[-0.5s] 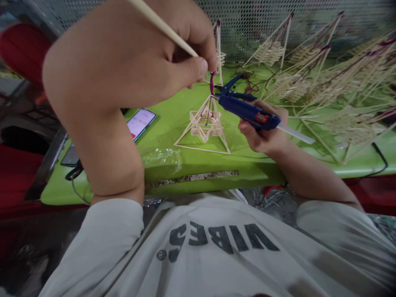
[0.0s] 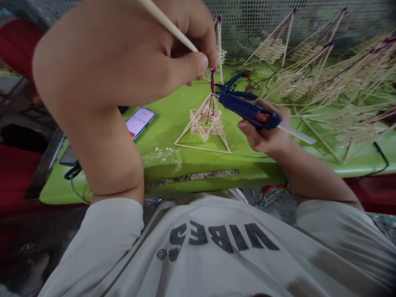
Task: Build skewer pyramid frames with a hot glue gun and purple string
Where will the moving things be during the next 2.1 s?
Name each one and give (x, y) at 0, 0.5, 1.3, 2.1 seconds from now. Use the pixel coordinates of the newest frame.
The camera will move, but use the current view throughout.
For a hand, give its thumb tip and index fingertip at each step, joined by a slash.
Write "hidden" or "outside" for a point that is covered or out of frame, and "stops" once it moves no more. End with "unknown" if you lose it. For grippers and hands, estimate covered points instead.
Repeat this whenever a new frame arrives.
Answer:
blue hot glue gun: (250, 111) (249, 112) (254, 108) (272, 81)
long wooden skewer with purple string: (173, 31) (173, 30) hidden (158, 24)
right hand: (236, 126)/(249, 124) (236, 125)/(257, 124) (238, 124)/(254, 119) (255, 92)/(253, 96)

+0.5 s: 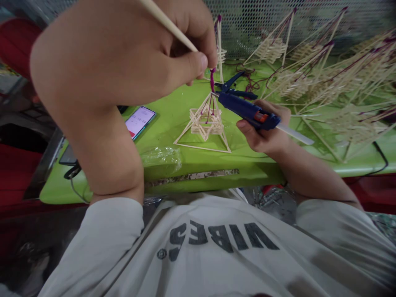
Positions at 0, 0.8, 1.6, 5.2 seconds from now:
blue hot glue gun: (249, 111) (254, 108) (272, 80) hidden
long wooden skewer with purple string: (173, 29) hidden (158, 22) hidden
right hand: (236, 125)/(257, 124) (238, 124)/(254, 119) (255, 91)/(253, 95) unknown

